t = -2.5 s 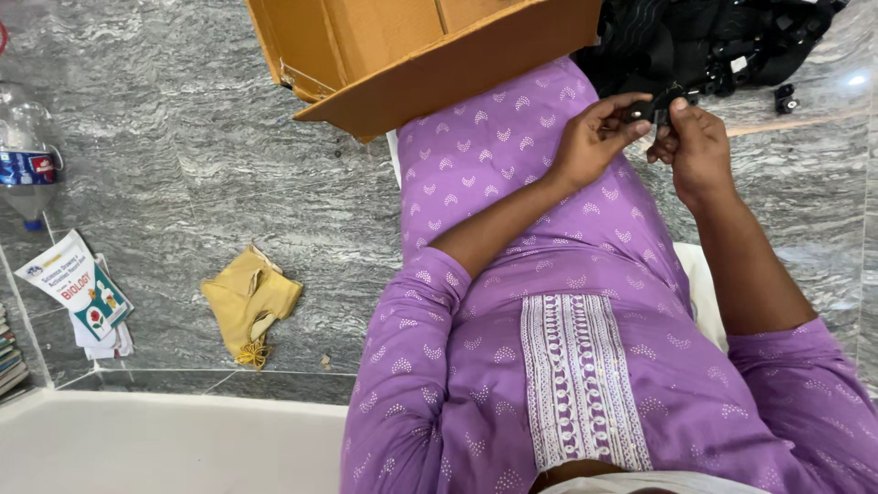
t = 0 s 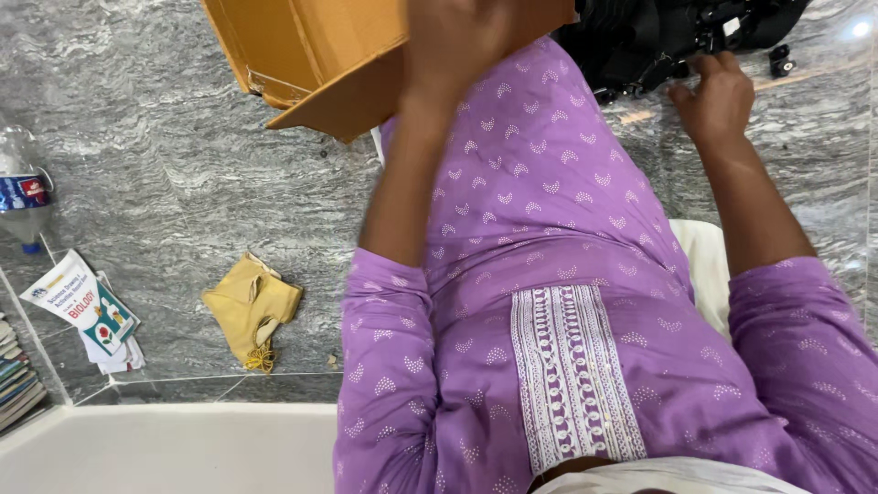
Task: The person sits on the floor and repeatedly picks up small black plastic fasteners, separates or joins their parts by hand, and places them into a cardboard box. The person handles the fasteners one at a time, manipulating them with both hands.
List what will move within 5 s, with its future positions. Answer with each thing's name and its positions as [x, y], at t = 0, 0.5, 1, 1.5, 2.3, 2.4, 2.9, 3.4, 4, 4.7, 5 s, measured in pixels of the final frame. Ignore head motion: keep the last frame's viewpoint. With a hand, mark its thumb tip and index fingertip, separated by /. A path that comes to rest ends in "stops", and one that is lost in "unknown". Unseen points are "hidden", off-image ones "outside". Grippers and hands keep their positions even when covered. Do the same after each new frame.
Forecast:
small black plastic fastener with white tab: hidden [710, 74] [651, 88] [630, 91] [627, 93] stops
left hand: [539, 12]/[525, 0] [633, 116]/[641, 94] [630, 103]/[637, 84] [617, 99]/[629, 84] [614, 88]/[625, 84] [614, 89]/[625, 84] [612, 88]/[622, 75] [616, 90]/[626, 78] stops
right hand: [675, 93]/[690, 71] [708, 83]/[726, 70] [658, 94]/[669, 80] [647, 85]/[648, 74] [636, 105]/[645, 96] [626, 111]/[638, 103] [617, 111]/[635, 98] [628, 102]/[663, 73] [629, 105]/[664, 73] stops

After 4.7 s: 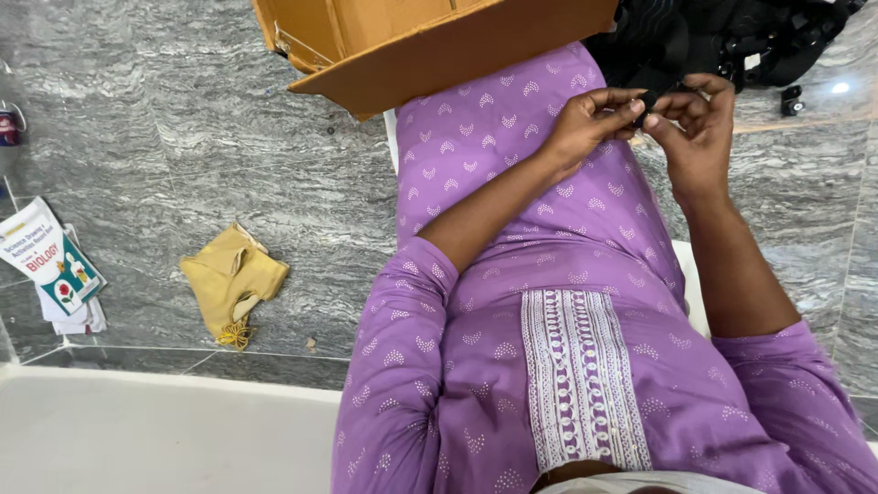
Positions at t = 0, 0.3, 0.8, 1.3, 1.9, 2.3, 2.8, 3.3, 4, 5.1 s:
left hand: [637, 106]/[644, 96] [635, 109]/[641, 99] [637, 120]/[646, 91] [645, 132]/[649, 109] [650, 133]/[654, 104] [639, 111]/[638, 108] [643, 120]/[645, 107] [640, 116]/[643, 117] [640, 116]/[643, 115] outside
right hand: [646, 125]/[687, 88] [654, 122]/[689, 86] [663, 103]/[667, 96] [666, 104]/[663, 103] [668, 108]/[661, 104] [658, 122]/[656, 104] [679, 102]/[672, 97] [683, 94]/[670, 113] [667, 103]/[674, 105] [772, 117]/[779, 103]

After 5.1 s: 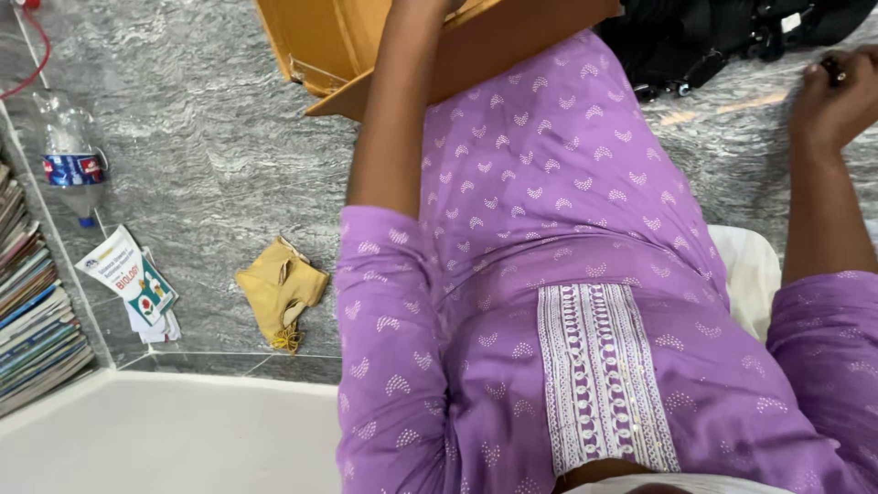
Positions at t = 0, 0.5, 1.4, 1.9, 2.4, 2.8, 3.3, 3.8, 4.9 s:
small black plastic fastener with metal screw: [834, 70] [779, 80] [664, 101] [656, 102] [653, 109] [655, 102] [655, 106] [655, 100] [647, 99]
right hand: [817, 80]/[824, 64] [746, 97]/[745, 90] [675, 112]/[675, 102] [660, 118]/[680, 103] [656, 120]/[663, 108] [656, 121]/[655, 112] [648, 127]/[665, 113] [658, 118]/[681, 89] [663, 98]/[666, 93]

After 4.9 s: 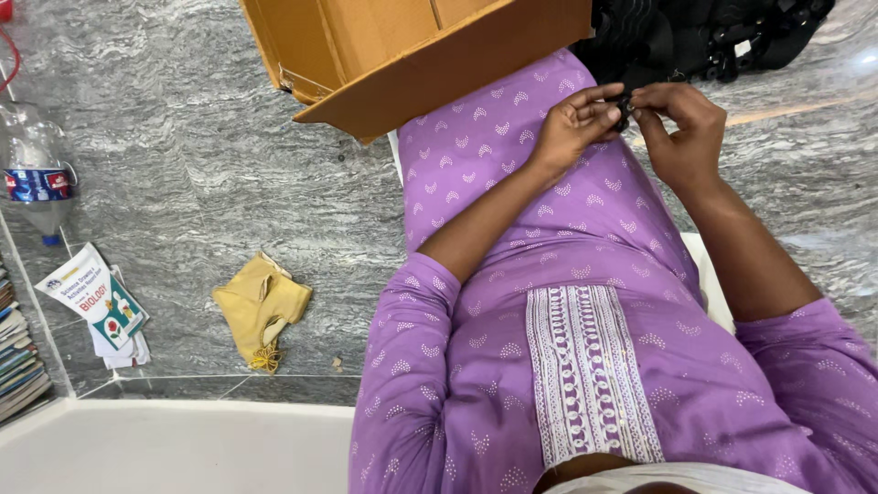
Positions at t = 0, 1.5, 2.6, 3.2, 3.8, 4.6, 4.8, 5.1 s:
small black plastic fastener with metal screw: [623, 108] [633, 118] [635, 125] [633, 124] [424, 18] hidden hidden hidden
left hand: [613, 112]/[619, 89] [629, 138]/[627, 95] [633, 141]/[609, 67] [632, 133]/[638, 102] [431, 13]/[429, 3] [433, 25]/[420, 26] [525, 68]/[524, 43] [654, 126]/[660, 100]
right hand: [637, 106]/[640, 102] [647, 97]/[637, 109] [648, 94]/[638, 120] [666, 94]/[656, 103] [703, 99]/[707, 96] [650, 110]/[658, 102] [654, 119]/[661, 97] [649, 117]/[660, 115]

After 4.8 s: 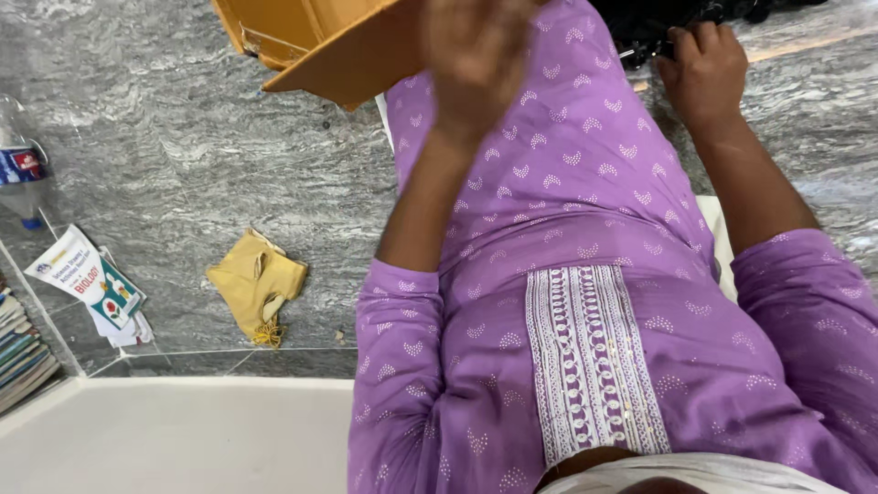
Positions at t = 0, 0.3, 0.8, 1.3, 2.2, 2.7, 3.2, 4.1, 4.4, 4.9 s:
black plastic fastener with white strip: hidden hidden hidden hidden [661, 56] [652, 55] [660, 65] [649, 83] [641, 75] [637, 88]
left hand: [525, 24]/outside [671, 84]/[679, 53] [657, 68]/[656, 26] [655, 69]/[659, 35] [647, 68]/[651, 37] [632, 82]/[633, 49] [640, 96]/[639, 40] [635, 91]/[639, 65] [637, 88]/[638, 64] [628, 90]/[635, 78]
right hand: [667, 73]/[677, 47] [662, 71]/[675, 68] [710, 64]/[703, 53] [644, 107]/[645, 89] [680, 55]/[666, 48] [662, 75]/[662, 55] [683, 60]/[672, 65] [671, 69]/[665, 74] [657, 74]/[666, 77] [643, 86]/[662, 88]

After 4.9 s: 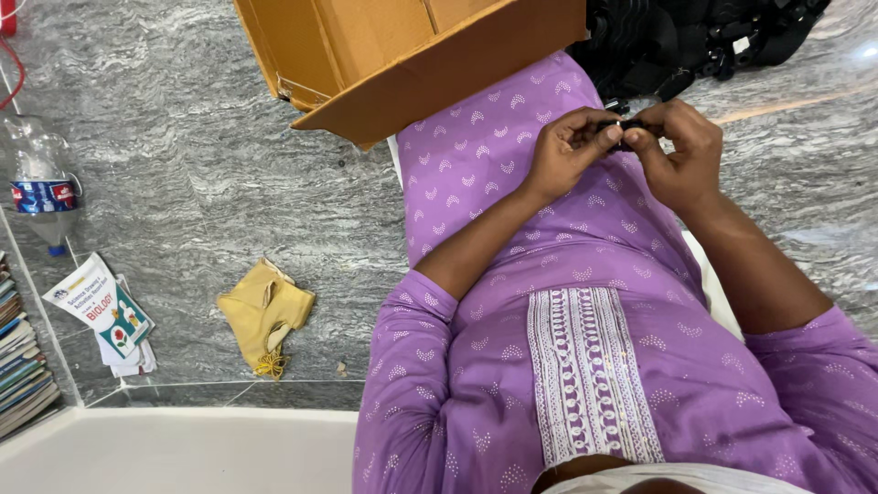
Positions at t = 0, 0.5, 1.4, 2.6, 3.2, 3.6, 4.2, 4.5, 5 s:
black plastic fastener with white strip: [620, 130] [620, 112] [620, 117] [625, 113] [616, 121] [618, 127] [615, 122] [618, 128] [612, 136]
left hand: [612, 131]/[618, 121] [615, 131]/[613, 92] [603, 124]/[609, 99] [618, 131]/[619, 95] [621, 137]/[620, 103] [625, 143]/[598, 74] [624, 137]/[607, 84] [623, 143]/[607, 83] [624, 151]/[614, 82]
right hand: [624, 128]/[641, 130] [628, 125]/[634, 101] [621, 141]/[632, 107] [639, 119]/[640, 98] [639, 129]/[645, 114] [644, 119]/[648, 127] [638, 119]/[642, 108] [629, 135]/[638, 114] [621, 132]/[629, 128]

